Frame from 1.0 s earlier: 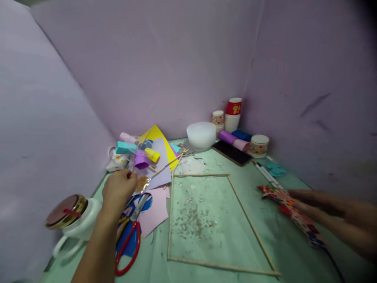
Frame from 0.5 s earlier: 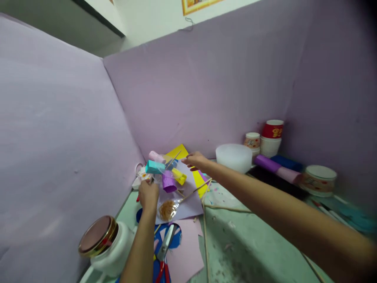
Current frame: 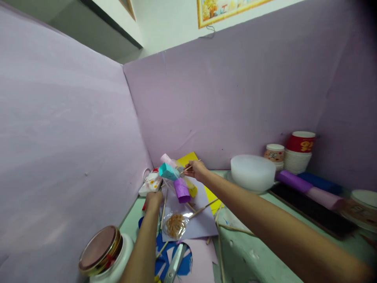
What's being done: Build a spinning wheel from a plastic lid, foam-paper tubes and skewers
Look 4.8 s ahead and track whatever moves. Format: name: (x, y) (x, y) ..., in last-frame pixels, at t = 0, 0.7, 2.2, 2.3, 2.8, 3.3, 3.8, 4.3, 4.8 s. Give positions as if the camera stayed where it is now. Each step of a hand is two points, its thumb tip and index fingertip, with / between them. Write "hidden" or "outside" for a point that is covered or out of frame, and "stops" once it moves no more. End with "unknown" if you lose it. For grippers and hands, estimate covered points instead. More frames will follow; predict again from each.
plastic lid wheel with colored tubes and skewer axle: (177, 175) (190, 168) (323, 244) (353, 268) outside (337, 281) (330, 272) (323, 272) (329, 266)
pair of skewers tied with a rubber band: (164, 209) (179, 192) outside outside outside outside outside outside outside
left hand: (160, 189)/(157, 189) (171, 180)/(168, 181) (257, 243)/(237, 216) (271, 261)/(251, 233) outside/(257, 253) (270, 279)/(250, 251) (266, 282)/(237, 239) (259, 268)/(232, 236) (262, 250)/(245, 231)
right hand: (184, 161)/(184, 164) (205, 154)/(201, 157) (358, 180)/outside outside outside (362, 212)/outside (356, 215)/outside (362, 222)/outside (369, 224)/outside

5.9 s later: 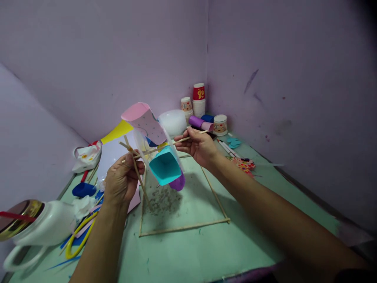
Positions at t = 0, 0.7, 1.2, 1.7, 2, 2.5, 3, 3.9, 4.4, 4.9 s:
pair of skewers tied with a rubber band: (137, 171) (138, 171) (128, 170) (117, 172) (120, 175) (121, 174) (117, 174) (121, 176) stops
left hand: (136, 153)/(138, 152) (136, 158)/(137, 154) (127, 158)/(134, 155) (122, 157)/(122, 152) (127, 159)/(127, 154) (127, 157)/(126, 153) (125, 157)/(123, 151) (127, 159)/(127, 153) (128, 160)/(127, 155) (129, 161)/(128, 155)
right hand: (186, 129)/(185, 135) (185, 130)/(183, 137) (179, 129)/(180, 138) (175, 123)/(174, 133) (176, 128)/(173, 136) (179, 127)/(173, 134) stops

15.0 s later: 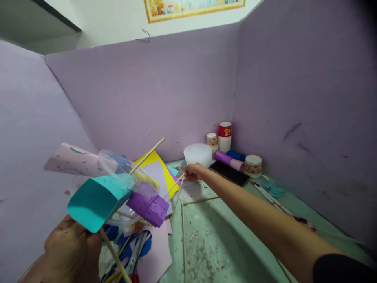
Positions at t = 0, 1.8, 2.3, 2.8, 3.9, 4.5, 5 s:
plastic lid wheel with colored tubes and skewer axle: hidden (187, 190) (190, 198) (171, 176) (141, 180) (159, 183) (145, 179)
pair of skewers tied with a rubber band: hidden (151, 257) (151, 256) (138, 232) (124, 240) (140, 243) (121, 231)
skewer tripod tied with a rubber band: (178, 187) (196, 236) (201, 232) (207, 228) (198, 220) stops
right hand: (181, 167)/(181, 168) (212, 192)/(202, 185) unknown

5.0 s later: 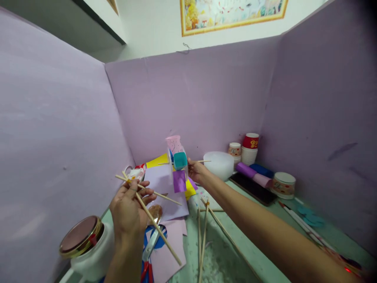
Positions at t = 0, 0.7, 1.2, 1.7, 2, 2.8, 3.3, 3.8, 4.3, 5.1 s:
plastic lid wheel with colored tubes and skewer axle: (167, 174) (154, 170) (144, 176) stops
pair of skewers tied with a rubber band: (150, 214) (148, 214) (171, 226) hidden outside outside outside outside (267, 275) (267, 277)
left hand: (139, 182)/(138, 181) (137, 182)/(137, 181) (176, 182)/(175, 181) outside (300, 280)/(282, 266) (249, 235)/(258, 239) (237, 221)/(243, 222) (279, 242)/(270, 260) (275, 255)/(272, 278) (273, 252)/(270, 274)

